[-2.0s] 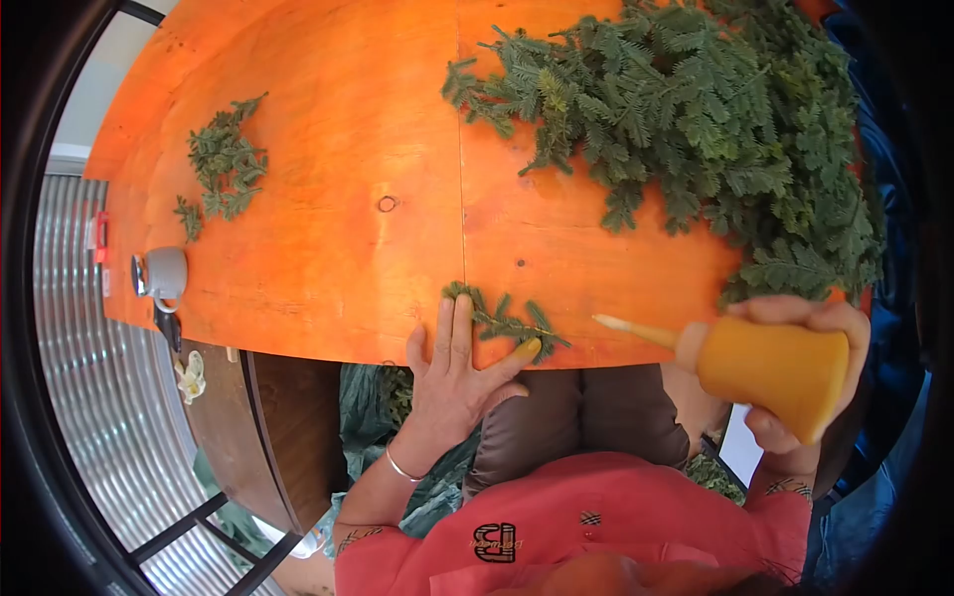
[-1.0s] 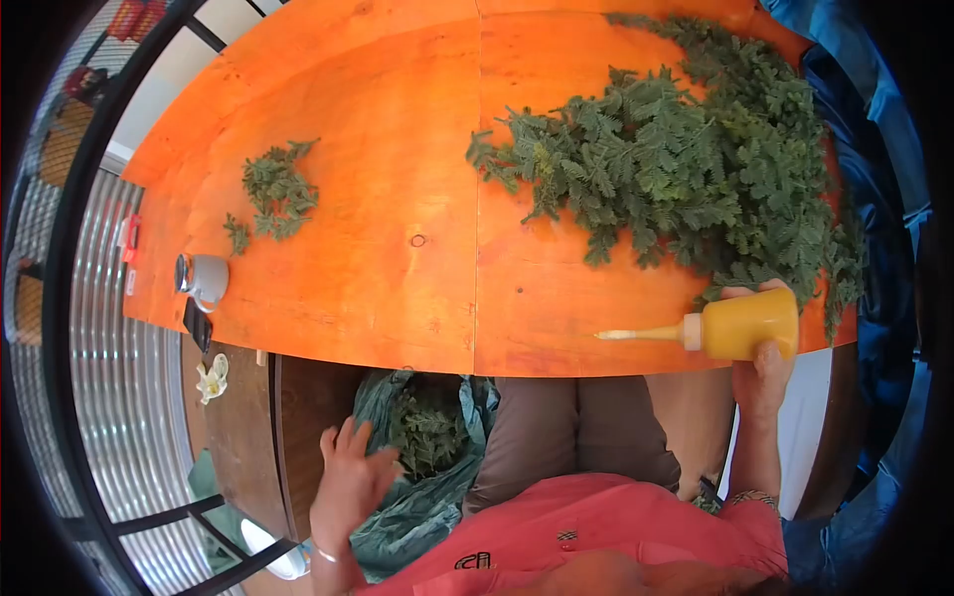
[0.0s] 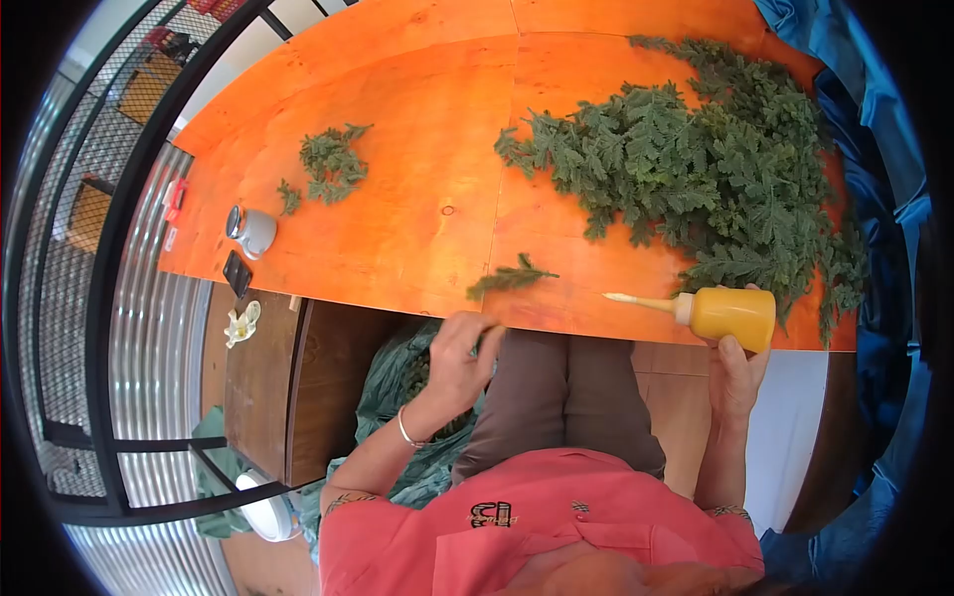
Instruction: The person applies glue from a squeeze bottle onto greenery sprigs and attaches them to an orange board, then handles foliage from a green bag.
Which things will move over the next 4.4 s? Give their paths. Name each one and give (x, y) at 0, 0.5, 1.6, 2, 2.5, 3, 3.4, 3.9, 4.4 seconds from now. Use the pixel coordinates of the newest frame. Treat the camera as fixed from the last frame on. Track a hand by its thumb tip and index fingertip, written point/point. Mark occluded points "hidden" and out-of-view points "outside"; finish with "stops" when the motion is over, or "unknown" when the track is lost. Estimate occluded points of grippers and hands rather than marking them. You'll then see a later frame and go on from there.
yellow glue squeeze bottle: (729, 316) (706, 284) (593, 218) (591, 212) (594, 204) (625, 218) (648, 236) (642, 251) (724, 312)
green fir sprig: (510, 277) (522, 228) (524, 233) (526, 234) (525, 233) (532, 233) (530, 236) (532, 238) hidden
left hand: (495, 330)/(493, 313) (521, 271)/(525, 238) (530, 298)/(532, 255) (529, 298)/(534, 256) (529, 296)/(536, 256) (530, 294)/(527, 244) (524, 278)/(527, 249) (521, 271)/(528, 249) (404, 335)/(419, 328)
right hand: (724, 338)/(745, 287) (699, 303)/(723, 255) (574, 246)/(612, 185) (572, 235)/(605, 176) (573, 228)/(608, 173) (604, 242)/(640, 184) (624, 258)/(665, 202) (618, 275)/(659, 217) (713, 334)/(745, 275)

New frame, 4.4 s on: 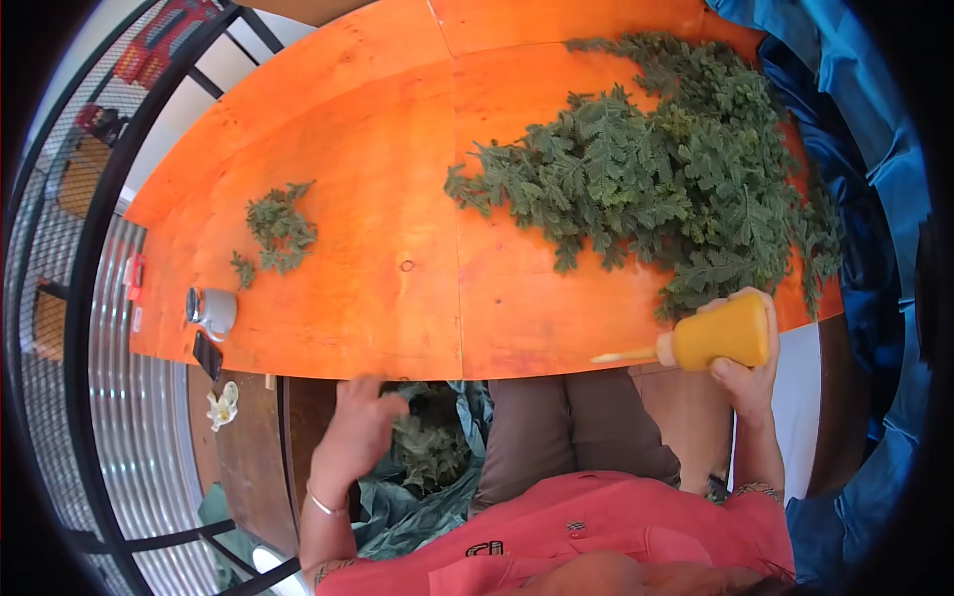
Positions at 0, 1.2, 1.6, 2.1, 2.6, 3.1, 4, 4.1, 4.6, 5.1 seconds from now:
yellow glue squeeze bottle: (717, 335) (700, 329) (601, 309) (552, 317) (592, 329) (587, 336) (702, 360) (707, 361) (717, 352) (640, 324)
green fir sprig: (471, 189) (486, 333) (483, 328) (479, 326) (482, 329) (484, 330) hidden hidden hidden hidden
green fir sprig: hidden (504, 239) (504, 239) (504, 239) (504, 239) (504, 239) (504, 239) (506, 228) (512, 337) (510, 336)
left hand: (388, 411)/(402, 402) (496, 377)/(484, 347) (505, 370)/(497, 338) (506, 373)/(495, 334) (506, 373)/(490, 338) (505, 373)/(490, 340) (506, 269)/(473, 245) (516, 238)/(489, 218) (499, 381)/(500, 350) (525, 385)/(513, 343)
right hand: (710, 363)/(732, 290) (711, 355)/(710, 284) (584, 343)/(614, 263) (535, 351)/(555, 273) (574, 361)/(601, 286) (565, 372)/(596, 297) (715, 382)/(711, 321) (721, 381)/(717, 322) (729, 375)/(729, 311) (617, 360)/(656, 279)

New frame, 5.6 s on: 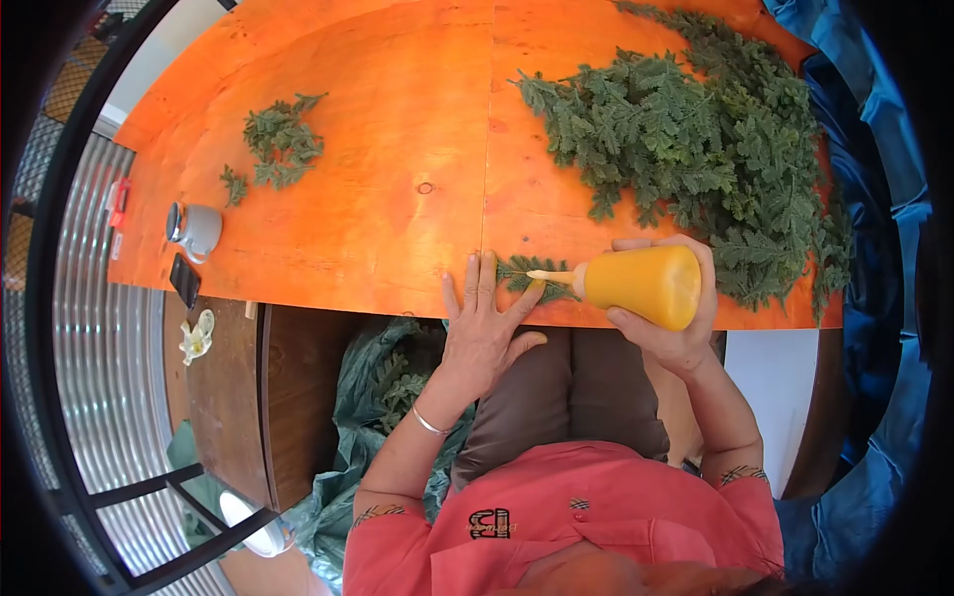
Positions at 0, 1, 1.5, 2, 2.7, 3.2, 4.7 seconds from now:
yellow glue squeeze bottle: (639, 285) (652, 309) (672, 342) (734, 373) (791, 357) (779, 373) (683, 291)
left hand: (538, 338)/(539, 282) (539, 333)/(524, 283) (535, 327)/(525, 284) (430, 398)/(427, 385) (502, 115)/(501, 102) (565, 340)/(578, 311) (552, 316)/(550, 276)
right hand: (609, 316)/(657, 240) (610, 339)/(671, 270) (630, 368)/(693, 303) (699, 403)/(757, 340) (774, 378)/(806, 329) (763, 395)/(798, 341) (642, 322)/(703, 253)

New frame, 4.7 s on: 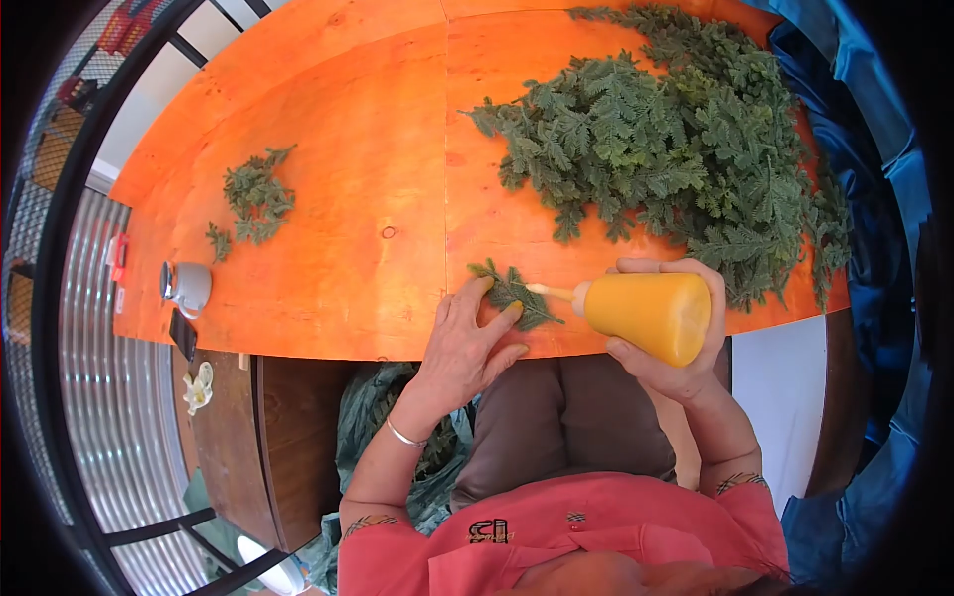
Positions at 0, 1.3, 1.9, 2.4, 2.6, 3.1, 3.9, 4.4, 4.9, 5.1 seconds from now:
yellow glue squeeze bottle: (645, 311) (613, 336) (637, 367) (681, 394) (736, 392) (757, 365) (747, 365) (598, 325) (563, 341) (570, 363)
green fir sprig: hidden hidden hidden (498, 124) (498, 124) (495, 120) (499, 317) (487, 306) stops
left hand: (521, 349)/(514, 309) (518, 347)/(509, 307) (511, 334)/(504, 308) (498, 344)/(495, 331) (397, 450)/(393, 428) (466, 132)/(466, 126) (485, 373)/(480, 335) (505, 375)/(507, 323) stops
right hand: (604, 350)/(663, 266) (576, 368)/(626, 289) (596, 398)/(652, 323) (642, 425)/(709, 356) (701, 429)/(764, 352) (724, 402)/(780, 326) (716, 397)/(772, 321) (561, 362)/(617, 272) (525, 371)/(575, 292) (533, 387)/(579, 311)

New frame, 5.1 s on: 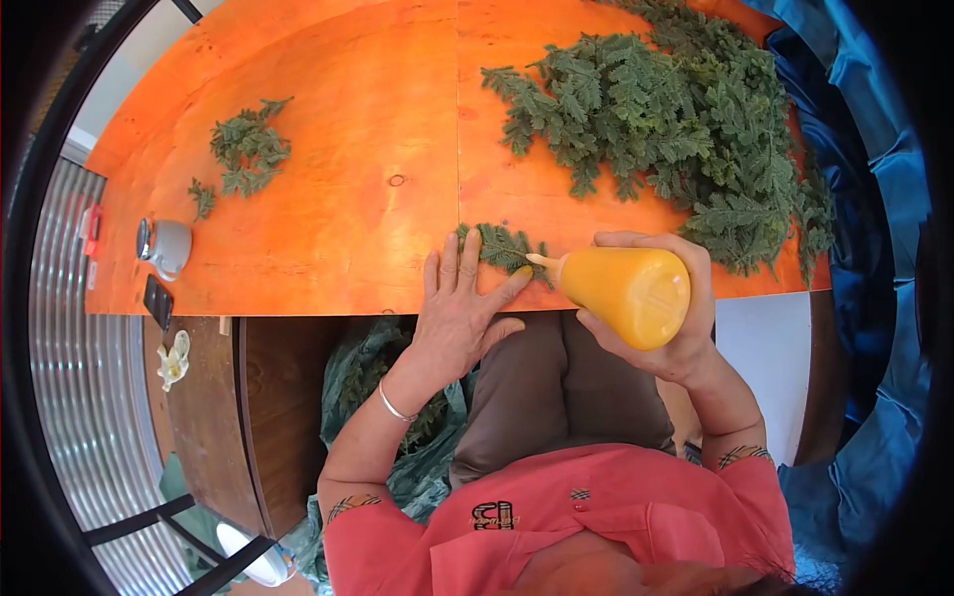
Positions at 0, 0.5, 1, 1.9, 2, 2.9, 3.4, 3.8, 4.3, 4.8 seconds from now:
yellow glue squeeze bottle: (623, 289) (602, 277) (638, 322) (746, 336) (745, 317) (752, 312) (675, 302) (679, 288) (655, 291) (656, 288)
left hand: (517, 322)/(526, 271) (518, 322)/(524, 271) (519, 322)/(523, 272) (416, 423)/(410, 403) (439, 350)/(427, 324) (442, 297)/(449, 265) (520, 347)/(512, 297) (512, 319)/(489, 266) (511, 344)/(500, 293) (506, 338)/(491, 287)
right hand: (579, 321)/(637, 234) (563, 311)/(622, 227) (595, 348)/(658, 274) (714, 364)/(767, 298) (719, 349)/(768, 281) (740, 342)/(768, 271) (641, 348)/(697, 251) (648, 328)/(707, 238) (619, 338)/(672, 242) (621, 334)/(679, 236)

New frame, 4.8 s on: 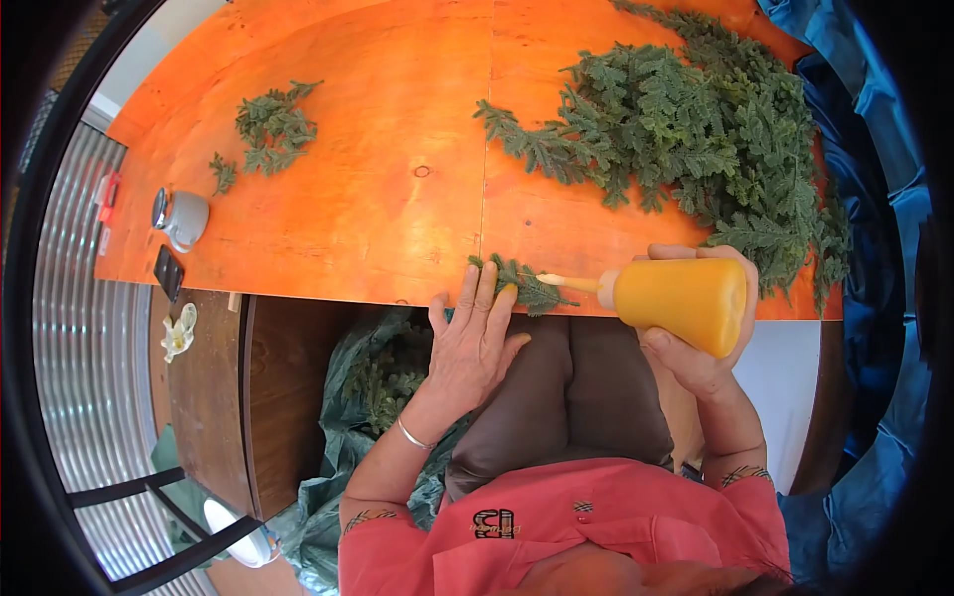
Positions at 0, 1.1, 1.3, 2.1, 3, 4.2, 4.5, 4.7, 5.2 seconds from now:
yellow glue squeeze bottle: (677, 299) (646, 326) (656, 328) (696, 314) (768, 323) (769, 315) (717, 271) (693, 268) (660, 265)
green fir sprig: hidden hidden hidden hidden (561, 151) (548, 246) stops
left hand: (518, 340)/(509, 286) (516, 334)/(534, 291) (516, 334)/(533, 292) (518, 330)/(530, 295) (509, 142)/(482, 125) (559, 293)/(561, 252) (553, 299)/(554, 245) (546, 303)/(549, 249) (544, 308)/(550, 253)
right hand: (638, 343)/(704, 249) (604, 365)/(663, 281) (611, 366)/(672, 283) (660, 353)/(717, 272) (748, 353)/(785, 282) (749, 343)/(789, 276) (679, 303)/(742, 226) (647, 303)/(715, 221) (613, 300)/(677, 216)

